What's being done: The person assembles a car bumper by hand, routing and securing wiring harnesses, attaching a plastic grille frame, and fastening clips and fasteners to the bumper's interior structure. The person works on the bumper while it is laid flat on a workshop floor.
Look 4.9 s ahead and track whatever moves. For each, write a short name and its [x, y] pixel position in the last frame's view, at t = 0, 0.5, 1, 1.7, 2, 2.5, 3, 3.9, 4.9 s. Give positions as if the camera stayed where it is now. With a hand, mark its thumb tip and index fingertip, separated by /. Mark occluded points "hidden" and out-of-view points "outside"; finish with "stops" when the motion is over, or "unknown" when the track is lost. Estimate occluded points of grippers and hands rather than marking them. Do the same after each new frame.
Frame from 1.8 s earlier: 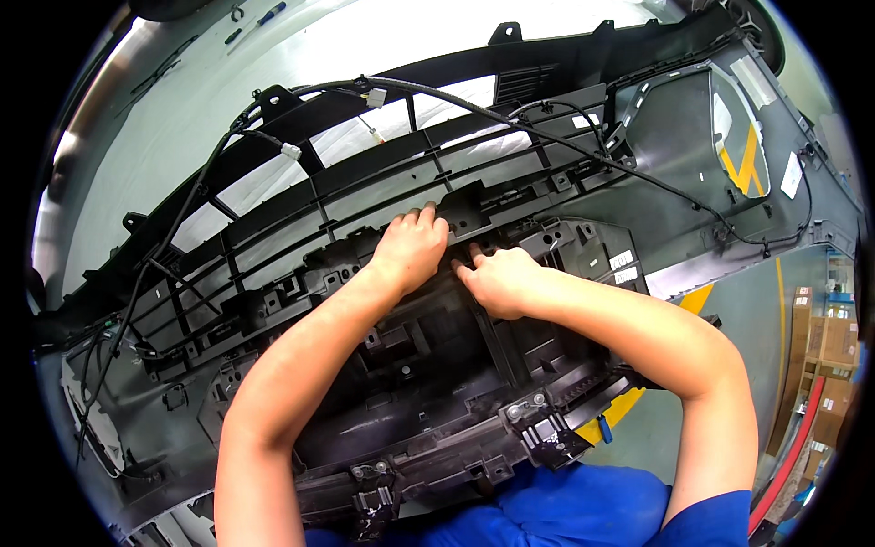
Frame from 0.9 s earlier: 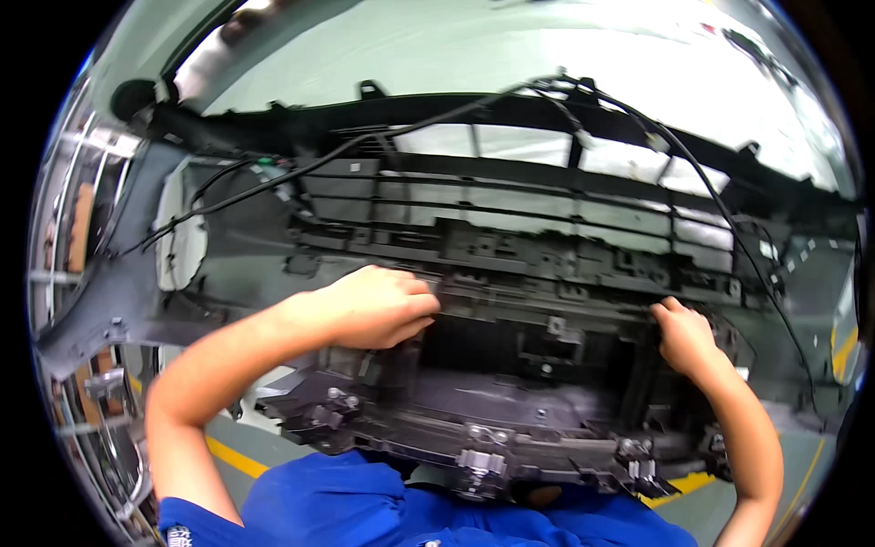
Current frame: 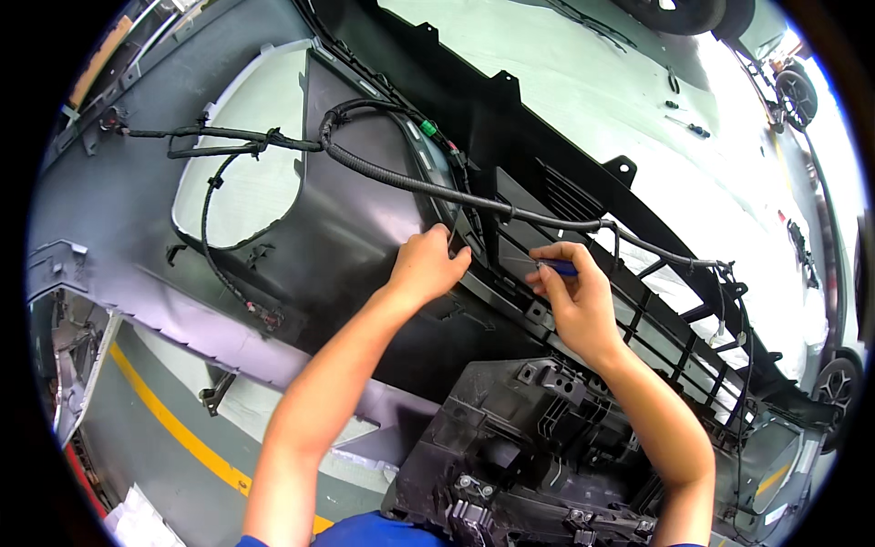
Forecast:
small blue-handled screwdriver: [550, 265] [523, 220] [520, 216] [548, 276] [547, 296] [531, 309] [528, 292] [539, 273] [542, 299]
left hand: [466, 250]/[442, 247] [458, 250]/[453, 250] [454, 248]/[455, 248] [455, 252]/[448, 237] [464, 253]/[448, 236] [462, 252]/[447, 234] [461, 251]/[448, 244] [460, 250]/[446, 234] [457, 241]/[445, 221]
right hand: [544, 268]/[543, 255] [515, 222]/[519, 209] [505, 214]/[514, 208] [541, 273]/[541, 265] [544, 300]/[543, 292] [535, 316]/[528, 312] [534, 299]/[527, 293] [532, 272]/[536, 263] [538, 308]/[539, 293]

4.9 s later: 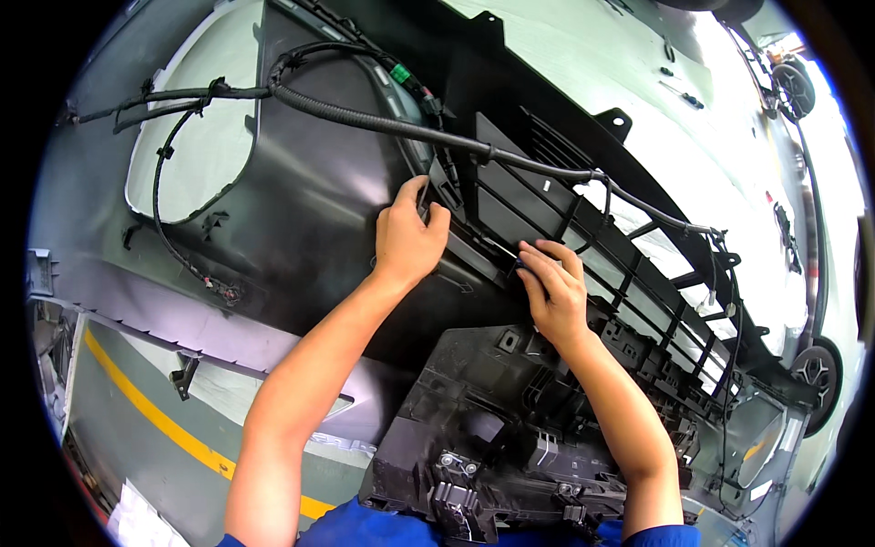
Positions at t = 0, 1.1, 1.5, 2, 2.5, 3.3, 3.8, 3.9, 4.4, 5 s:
small blue-handled screwdriver: [528, 263] [735, 439] [714, 422] [729, 413] [723, 421] [720, 410] [709, 423] [706, 421] [727, 416] [724, 406]
left hand: [434, 199]/[420, 177] [565, 333]/[577, 314] [621, 400]/[633, 384] [655, 401]/[673, 392] [658, 393]/[667, 387] stops
right hand: [523, 273]/[525, 256] [732, 434]/[729, 434] [707, 428]/[710, 426] [725, 409]/[725, 411] [723, 420]/[724, 418] [723, 407]/[723, 405] [703, 432]/[710, 423] [696, 436]/[702, 426] [727, 409]/[726, 411] [722, 401]/[722, 407]

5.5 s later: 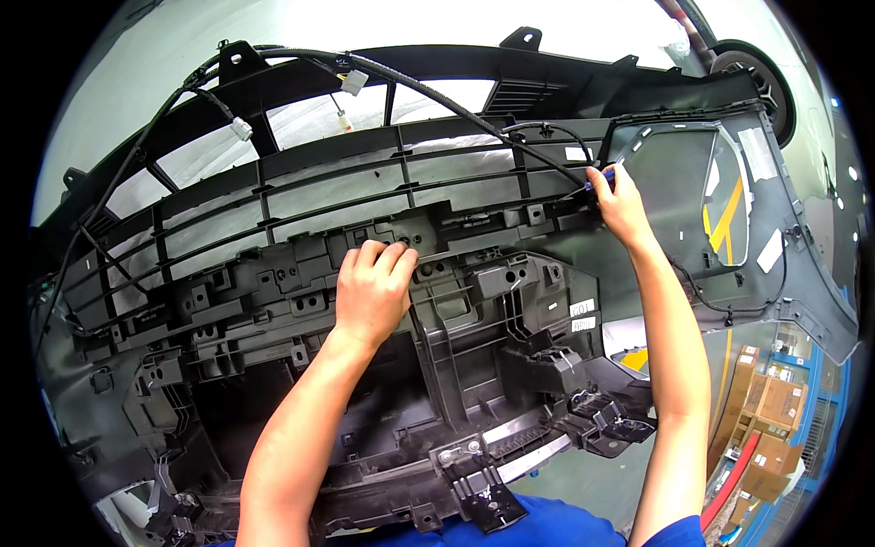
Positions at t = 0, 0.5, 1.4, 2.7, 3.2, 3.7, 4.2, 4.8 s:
small blue-handled screwdriver: [599, 181] [596, 199] [764, 266] hidden hidden hidden hidden hidden
left hand: [405, 266]/[409, 255] [398, 274]/[410, 255] [397, 268]/[403, 255] [348, 262]/[363, 209] [344, 268]/[350, 230] [349, 268]/[351, 225] [347, 270]/[349, 226] [355, 273]/[357, 227]
right hand: [590, 170]/[601, 182] [599, 189]/[602, 205] [758, 243]/[751, 270] [430, 346]/[424, 295] [421, 343]/[424, 292] [424, 336]/[427, 297] [422, 331]/[423, 301] [412, 331]/[416, 306]

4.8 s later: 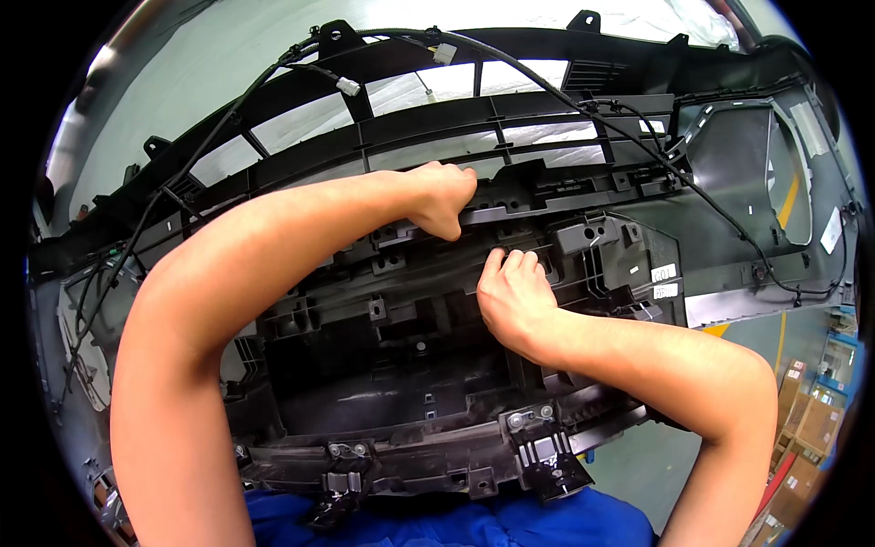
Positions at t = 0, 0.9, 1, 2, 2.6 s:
black plastic grille frame: [427, 171] [291, 204] [291, 204] [275, 188] [274, 189]
left hand: [448, 230]/[449, 190] [169, 367]/[166, 347] [182, 378]/[177, 359] [215, 362]/[229, 383] [218, 365]/[229, 388]
right hand: [501, 290]/[505, 265] [353, 314]/[327, 288] [336, 306]/[305, 276] [283, 265]/[232, 227] [284, 274]/[245, 241]

